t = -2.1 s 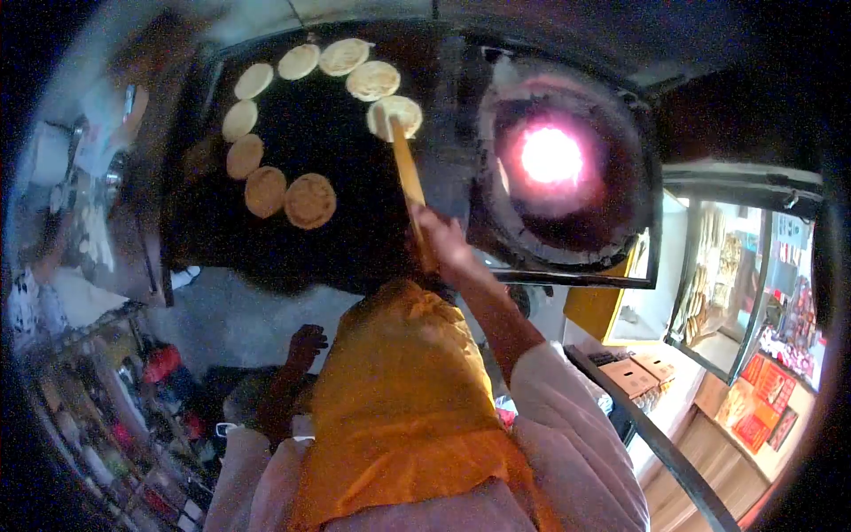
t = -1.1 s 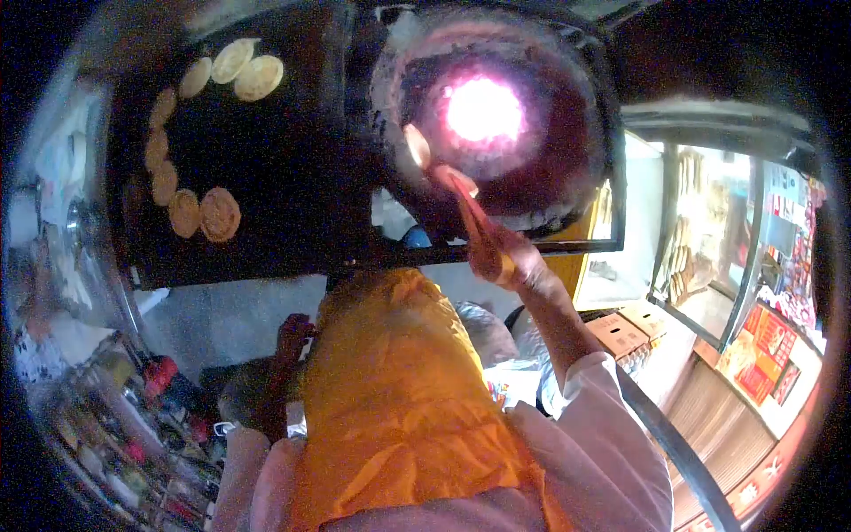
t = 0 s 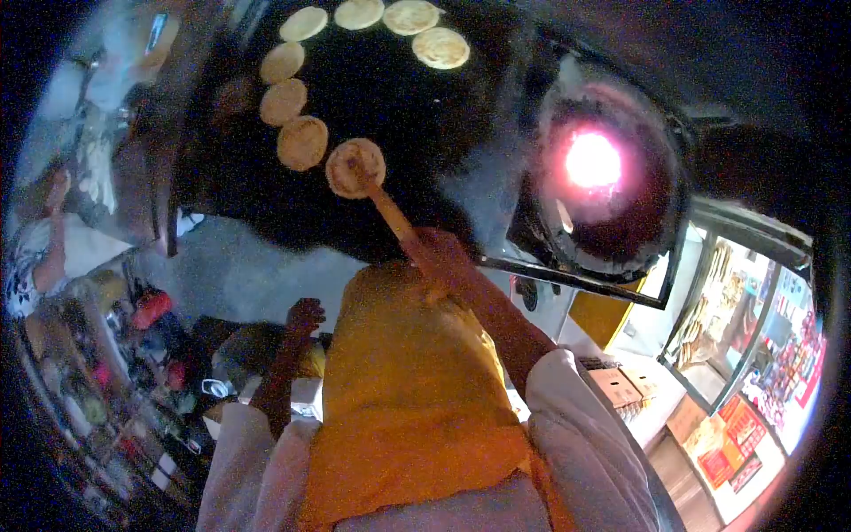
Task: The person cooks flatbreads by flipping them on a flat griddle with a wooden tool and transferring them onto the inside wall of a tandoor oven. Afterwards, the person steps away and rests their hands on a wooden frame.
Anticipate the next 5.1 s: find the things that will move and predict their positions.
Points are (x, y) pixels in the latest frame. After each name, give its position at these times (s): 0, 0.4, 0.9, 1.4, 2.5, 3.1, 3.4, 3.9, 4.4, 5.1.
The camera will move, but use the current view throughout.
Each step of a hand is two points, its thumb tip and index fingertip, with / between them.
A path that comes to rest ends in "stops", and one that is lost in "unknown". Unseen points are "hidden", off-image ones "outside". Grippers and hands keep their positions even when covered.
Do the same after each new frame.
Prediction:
wooden tongs: (396, 222) (595, 273) (619, 269) (623, 296) (623, 275) (641, 267) (647, 271) (447, 221) (394, 221) (644, 266)
round flatbread: (355, 168) (595, 224) (599, 237) (589, 237) stops
round flatbread: (440, 48) (440, 48) (440, 48) (440, 48) hidden (616, 236) stops
round flatbread: (302, 142) (302, 142) (302, 142) (302, 142) (302, 142) (302, 142) (302, 142) (302, 142) (335, 166) (639, 225)
left hand: (312, 308)/(317, 301) (346, 287)/(350, 286) (372, 308)/(374, 307) (369, 306)/(373, 303) (355, 282)/(362, 284) (368, 309)/(371, 307) (363, 307)/(368, 305) (334, 310)/(336, 301) (316, 317)/(322, 312) (360, 292)/(367, 296)
right hand: (408, 245)/(414, 246) (598, 322)/(590, 301) (616, 296)/(618, 294) (630, 318)/(620, 326) (615, 291)/(617, 299) (644, 271)/(639, 282) (661, 276)/(654, 293) (480, 276)/(476, 261) (417, 250)/(423, 255) (638, 291)/(642, 279)

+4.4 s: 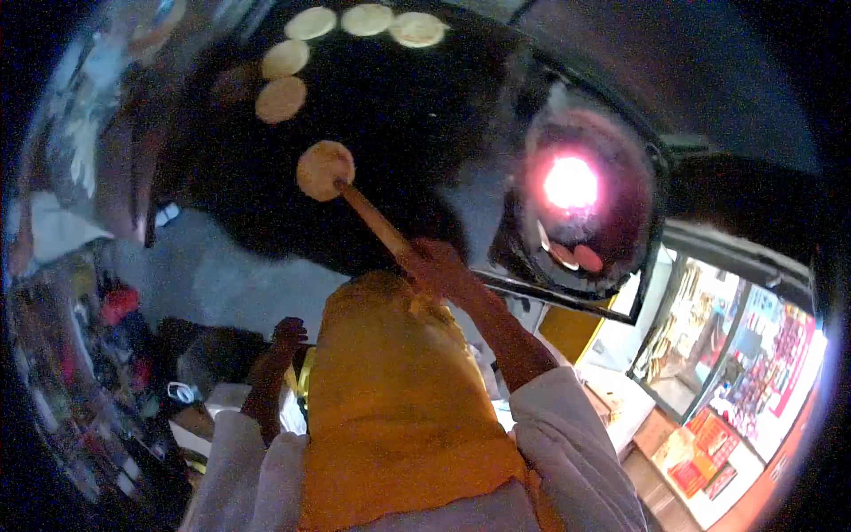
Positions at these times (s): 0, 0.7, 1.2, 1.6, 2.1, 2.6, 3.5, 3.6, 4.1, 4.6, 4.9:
wooden tongs: (382, 229) (616, 284) (620, 282) (473, 156) (430, 137) (604, 266) (635, 237) (574, 233) (307, 140) (544, 243) (639, 232)
round flatbread: (326, 170) (612, 245) stops
round flatbread: (418, 29) (418, 29) (418, 29) (418, 29) (406, 76) (597, 215) (622, 212) stops
round flatbread: (281, 98) (281, 98) (281, 98) (281, 98) (281, 98) (281, 98) (281, 98) (281, 98) (278, 98) (524, 193) (628, 192)
left hand: (290, 323)/(296, 318) (339, 299)/(344, 303) (343, 307)/(344, 302) (323, 302)/(326, 300) (292, 336)/(299, 338) (334, 296)/(341, 293) (349, 313)/(348, 310) (341, 308)/(341, 306) (287, 345)/(292, 343) (302, 300)/(313, 303) (343, 311)/(347, 309)
right hand: (403, 259)/(407, 265) (609, 308)/(613, 296) (610, 321)/(619, 303) (504, 182)/(483, 193) (443, 150)/(437, 162) (605, 293)/(600, 289) (624, 258)/(622, 251) (585, 253)/(578, 247) (308, 148)/(314, 170) (567, 284)/(553, 270) (641, 254)/(643, 253)

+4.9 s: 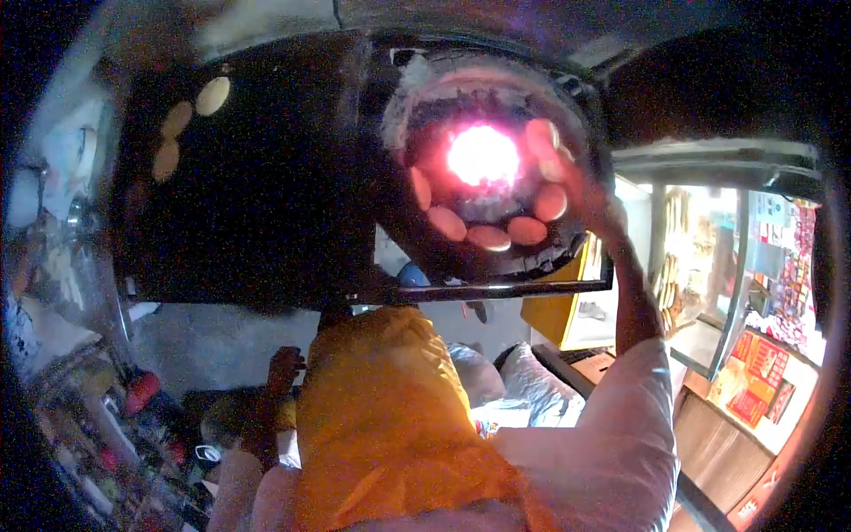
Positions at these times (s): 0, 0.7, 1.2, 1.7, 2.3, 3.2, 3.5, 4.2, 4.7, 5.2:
wooden tongs: (572, 177) (588, 142) (233, 206) (238, 219) (419, 217) (303, 220) (226, 129) (517, 177) (548, 107) (437, 96)
round flatbread: (166, 160) (166, 160) (166, 160) (203, 174) (428, 143) (419, 142) stops
round flatbread: (213, 96) (213, 96) (213, 96) (213, 96) (213, 96) (213, 96) (215, 89) (475, 113) (500, 97) (504, 96)
left hand: (287, 349)/(294, 346) (308, 354)/(311, 353) (276, 370)/(285, 368) (264, 381)/(275, 377) (273, 324)/(277, 326) (281, 353)/(281, 346) (281, 386)/(286, 378) (279, 340)/(287, 335) (301, 388)/(298, 382) (282, 354)/(286, 351)
right hand: (582, 202)/(588, 200) (581, 164)/(588, 155) (245, 216)/(259, 227) (244, 239)/(255, 237) (434, 218)/(407, 223) (330, 268)/(328, 258) (228, 141)/(233, 144) (531, 211)/(535, 200) (550, 125)/(556, 109) (462, 154)/(467, 142)

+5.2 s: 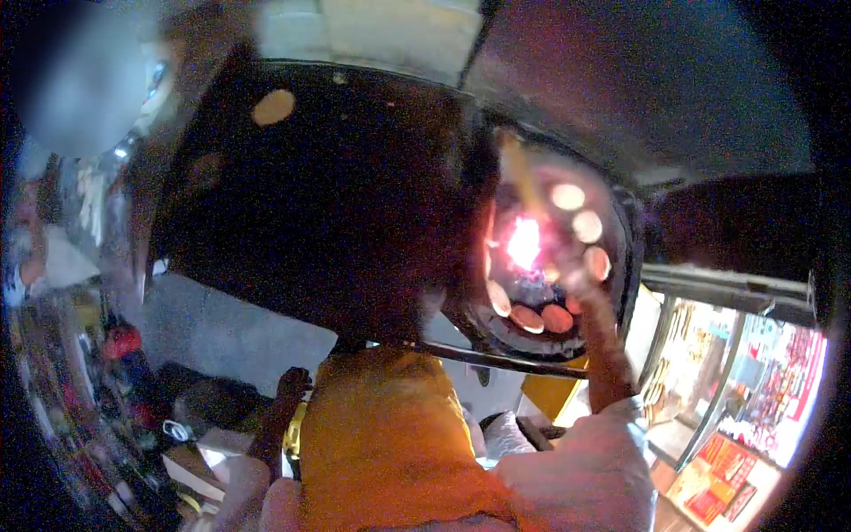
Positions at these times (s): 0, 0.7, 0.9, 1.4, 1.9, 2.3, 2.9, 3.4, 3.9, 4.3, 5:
wooden tongs: (529, 193) (297, 187) (385, 222) (502, 234) (492, 235) (451, 388) (382, 456) (318, 483) (361, 448) (384, 446) (417, 438)
round flatbread: (274, 106) (292, 130) (389, 156) (519, 204) (511, 192) stops
black flat griddle plate: (312, 199) (312, 199) (312, 199) (312, 199) (312, 199) (312, 199) (312, 199) (312, 199) (312, 199) (344, 185) (384, 205)
crumpled gray rag: (203, 170) (203, 170) (203, 170) (203, 170) (203, 170) (203, 170) (203, 170) (203, 170) (203, 170) (217, 166) (311, 188)
left hand: (303, 375)/(307, 374) (266, 402)/(274, 404) (263, 371)/(273, 374) (287, 359)/(291, 359) (285, 362)/(290, 362) (275, 326)/(276, 329) (265, 347)/(267, 344) (225, 369)/(227, 365) (196, 304)/(199, 303) (209, 165)/(209, 167) (235, 164)/(235, 169)
right hand: (537, 251)/(540, 239) (294, 206)/(302, 206) (384, 233)/(380, 243) (516, 232)/(502, 222) (501, 244)/(473, 240) (464, 424)/(436, 408) (371, 473)/(367, 477) (307, 489)/(313, 481) (350, 464)/(353, 464) (386, 458)/(382, 465) (424, 446)/(418, 455)

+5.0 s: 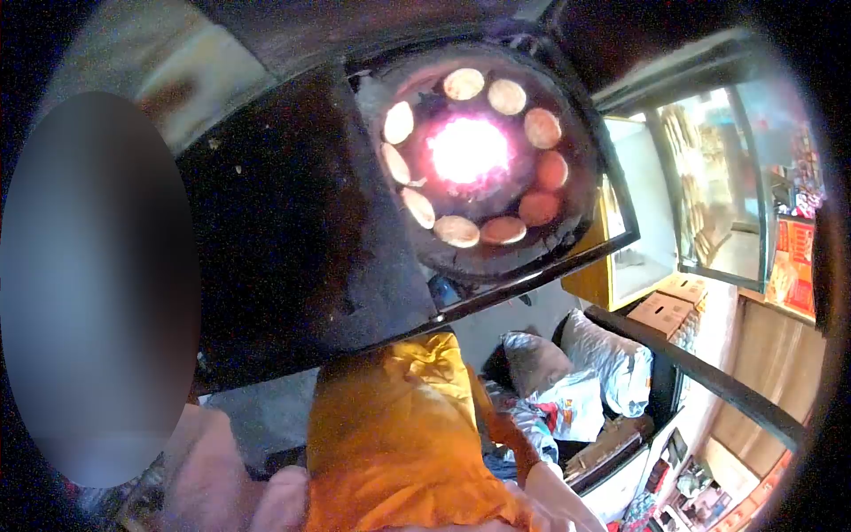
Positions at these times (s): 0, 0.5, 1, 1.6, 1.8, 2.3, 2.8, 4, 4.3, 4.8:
wooden tongs: (481, 399) (504, 350) (519, 366) (445, 441) (430, 468) (539, 494) (599, 510) stops
black flat griddle plate: (299, 226) (434, 181) (483, 166) stops
crumpled gray rag: (223, 271) (315, 228) (373, 217) (364, 216) stops
left hand: (168, 295)/(175, 294) (291, 222)/(295, 227) (344, 207)/(339, 209) (408, 411)/(410, 396) (344, 385)/(340, 379) (381, 410)/(377, 412) (427, 431)/(424, 428) (371, 425)/(373, 412) (360, 478)/(386, 466) (353, 496)/(388, 497)
right hand: (489, 406)/(490, 416) (511, 366)/(508, 376) (522, 380)/(517, 385) (428, 453)/(432, 446) (422, 473)/(413, 470) (522, 497)/(525, 494) (557, 484)/(551, 483) (465, 500)/(474, 487) (459, 531)/(476, 513) outside/(470, 521)

